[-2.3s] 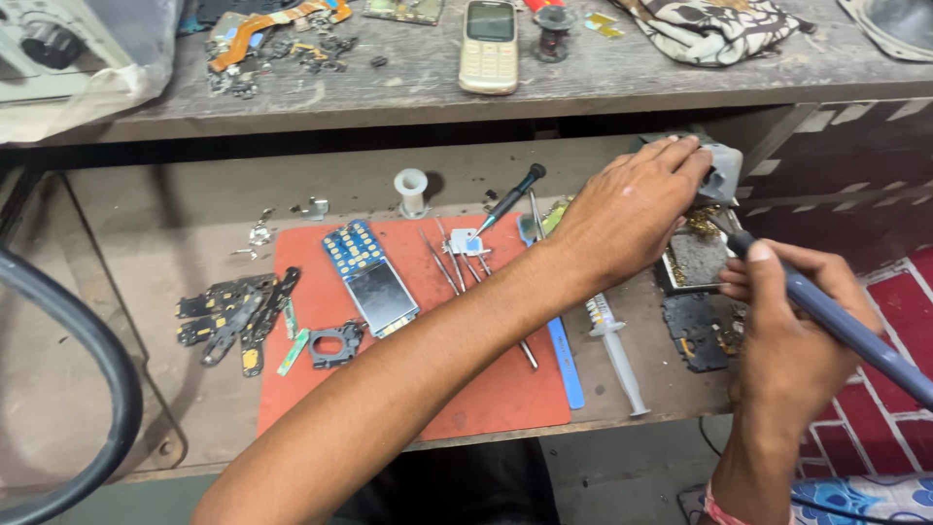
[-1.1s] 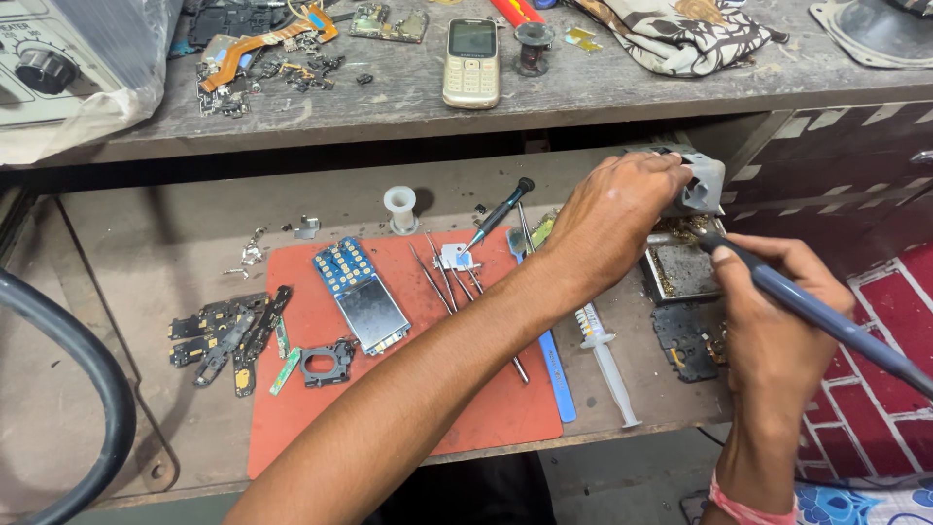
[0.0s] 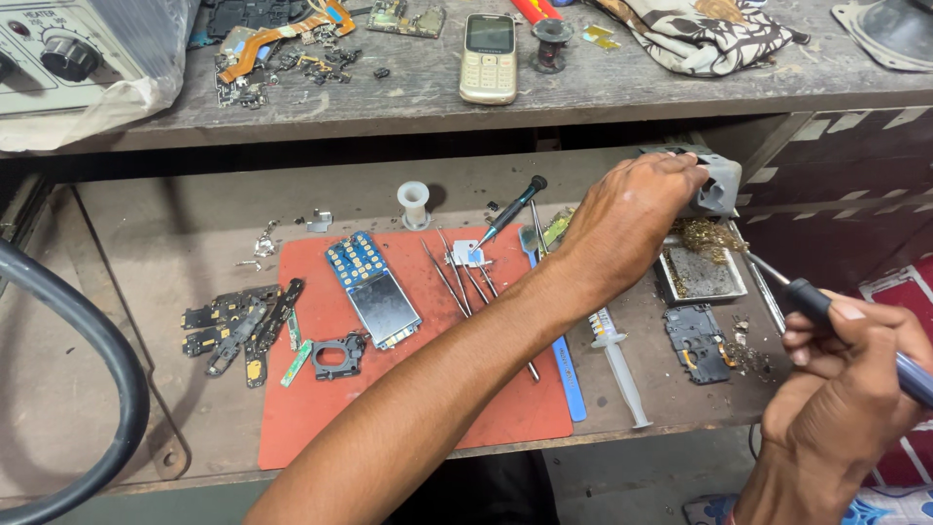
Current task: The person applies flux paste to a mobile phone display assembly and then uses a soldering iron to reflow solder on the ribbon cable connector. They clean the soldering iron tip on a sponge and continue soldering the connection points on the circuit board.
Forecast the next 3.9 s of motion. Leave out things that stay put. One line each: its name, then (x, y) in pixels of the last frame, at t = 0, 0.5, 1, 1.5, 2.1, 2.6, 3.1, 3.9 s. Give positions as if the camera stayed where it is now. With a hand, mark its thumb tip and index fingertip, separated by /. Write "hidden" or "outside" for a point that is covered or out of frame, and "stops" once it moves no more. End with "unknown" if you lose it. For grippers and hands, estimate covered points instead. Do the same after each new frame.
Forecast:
blue-handled soldering iron: (845, 324) (833, 351) (837, 312) (829, 312) (768, 331) (780, 323) (783, 330) (776, 332)
right hand: (846, 317)/(832, 317) (804, 315)/(816, 299) (843, 305)/(820, 302) (814, 288)/(809, 275) (710, 273)/(733, 254) (715, 271)/(735, 252) (723, 277)/(744, 260) (720, 283)/(744, 264)

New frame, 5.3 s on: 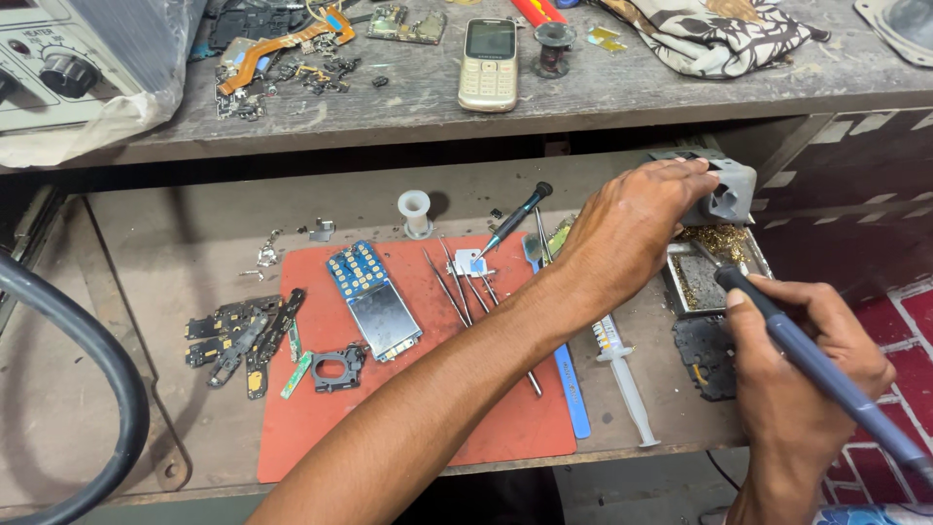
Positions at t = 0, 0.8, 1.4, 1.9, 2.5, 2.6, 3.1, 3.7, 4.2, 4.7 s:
blue-handled soldering iron: (802, 347) (802, 346) (829, 345) (867, 333) (859, 333) (853, 338) (848, 342) (836, 340) (837, 341) (813, 345)
right hand: (742, 293)/(764, 278) (734, 286)/(755, 272) (764, 288)/(772, 279) (876, 319)/(852, 331) (837, 293)/(831, 291) (805, 286)/(806, 277) (797, 278)/(818, 261) (769, 287)/(799, 264) (778, 277)/(806, 259) (765, 285)/(793, 267)

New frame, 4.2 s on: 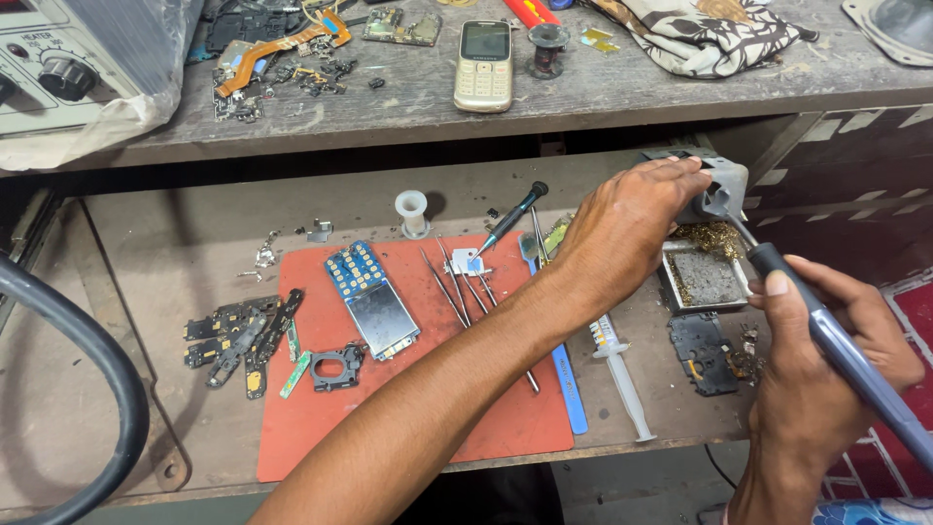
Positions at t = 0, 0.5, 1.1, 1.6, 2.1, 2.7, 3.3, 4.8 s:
blue-handled soldering iron: (831, 334) (807, 338) (808, 340) (806, 344) (793, 341) (866, 344) (833, 360) (630, 375)
left hand: (656, 214)/(702, 175) (662, 210)/(705, 174) (658, 210)/(702, 174) (652, 217)/(698, 175) (657, 212)/(701, 173) (662, 215)/(701, 177) (604, 220)/(628, 188) (379, 349)/(304, 277)
right hand: (772, 271)/(799, 254) (760, 280)/(787, 261) (761, 280)/(786, 256) (751, 279)/(773, 257) (742, 279)/(763, 257) (856, 315)/(835, 296) (829, 318)/(774, 326) (590, 372)/(585, 332)

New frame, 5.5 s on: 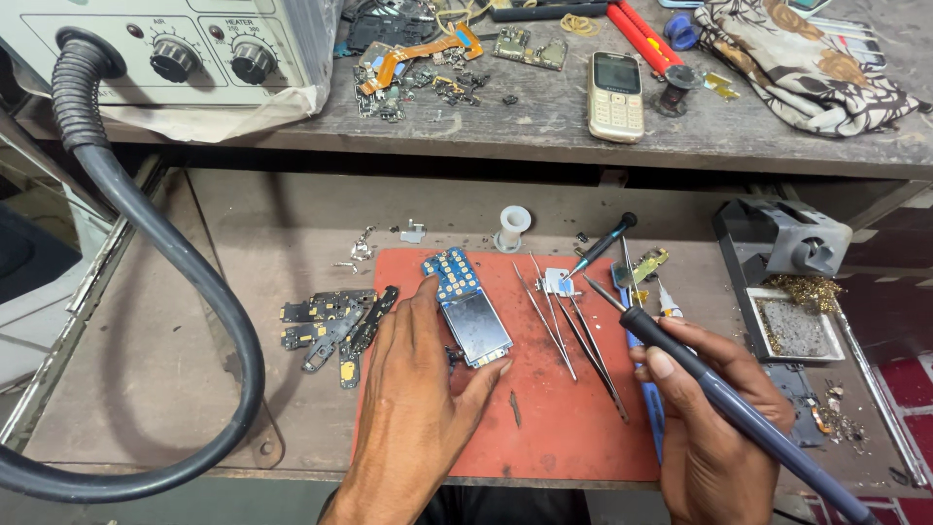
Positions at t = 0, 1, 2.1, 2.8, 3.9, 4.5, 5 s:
blue-handled soldering iron: (717, 391) (667, 405) (678, 411) (824, 430) (678, 413) (628, 389) (636, 389)
blue phone circuit board with display: (466, 308) (467, 307) (470, 308) (470, 308) (470, 308) (466, 304) (485, 292)
left hand: (503, 367)/(431, 277) (462, 351)/(438, 285) (519, 240)/(531, 202) (665, 381)/(701, 350) (469, 326)/(420, 269) (490, 331)/(436, 284) (502, 329)/(461, 263)
right hand: (659, 360)/(670, 323) (608, 372)/(623, 340) (634, 364)/(636, 347) (836, 410)/(828, 389) (653, 355)/(641, 320) (592, 343)/(587, 313) (603, 341)/(597, 314)

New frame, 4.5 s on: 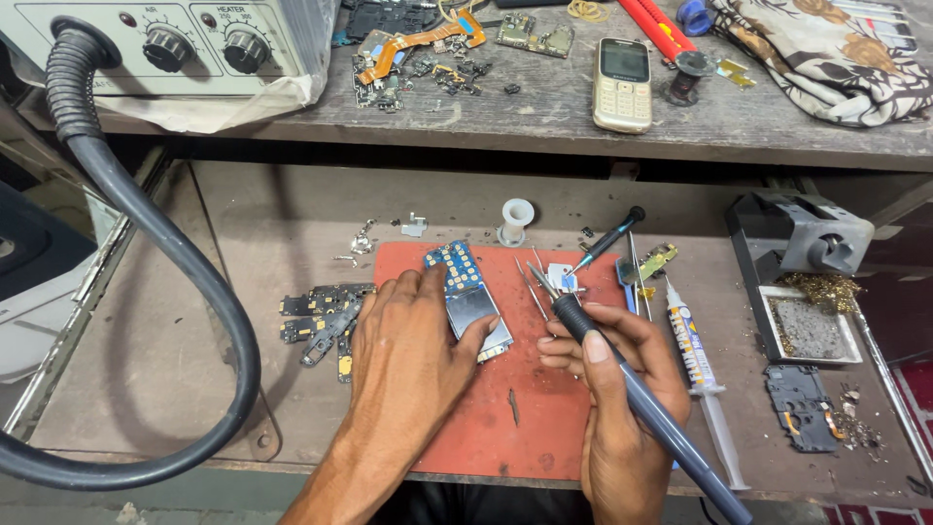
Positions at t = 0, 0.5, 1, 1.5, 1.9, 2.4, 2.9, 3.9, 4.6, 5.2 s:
blue-handled soldering iron: (631, 386) (640, 387) (638, 397) (651, 422) (662, 422) (658, 426) (670, 423) (667, 439) (674, 431) (641, 422)
blue phone circuit board with display: (466, 299) (486, 287) (487, 287) (465, 270) (475, 285) (479, 287) (467, 276) (468, 278) (471, 283) (499, 299)
left hand: (491, 327)/(436, 279) (503, 324)/(462, 258) (497, 318)/(478, 270) (475, 315)/(454, 249) (476, 337)/(458, 274) (491, 334)/(472, 270) (491, 336)/(444, 262) (488, 342)/(441, 268) (498, 357)/(439, 270) (522, 382)/(462, 271)
right hand: (595, 339)/(590, 309) (606, 338)/(600, 310) (599, 350)/(599, 316) (584, 365)/(595, 344) (608, 365)/(610, 339) (600, 366)/(599, 334) (619, 366)/(610, 337) (589, 379)/(609, 365) (652, 370)/(630, 331) (549, 376)/(580, 323)

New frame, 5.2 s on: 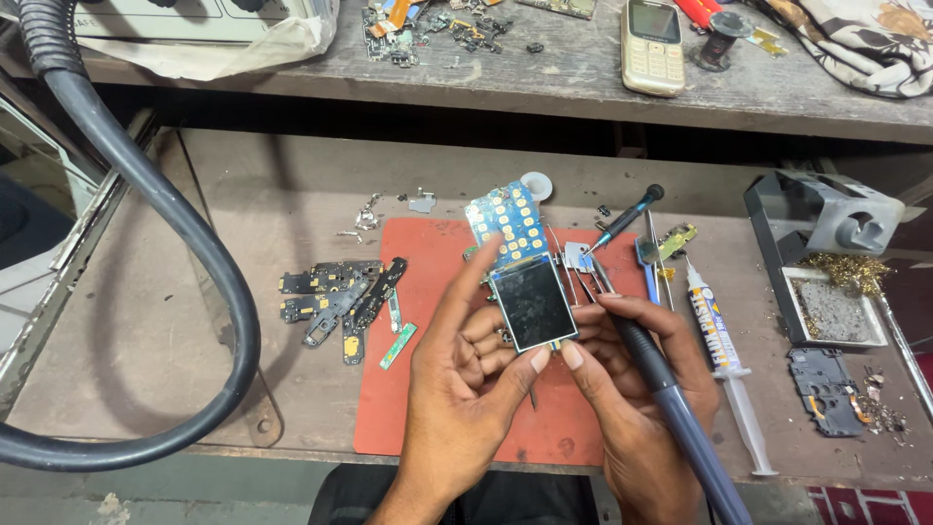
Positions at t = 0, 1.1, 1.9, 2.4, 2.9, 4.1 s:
blue phone circuit board with display: (522, 267) (505, 284) (507, 272) (507, 270) (500, 273) (473, 272)
left hand: (544, 356)/(482, 237) (484, 261)/(492, 261) (501, 311)/(455, 213) (485, 288)/(468, 220) (482, 294)/(465, 219) (477, 323)/(487, 282)
right hand: (570, 352)/(605, 297) (566, 356)/(598, 302) (561, 357)/(600, 299) (563, 357)/(600, 301) (591, 350)/(614, 305) (619, 360)/(630, 339)

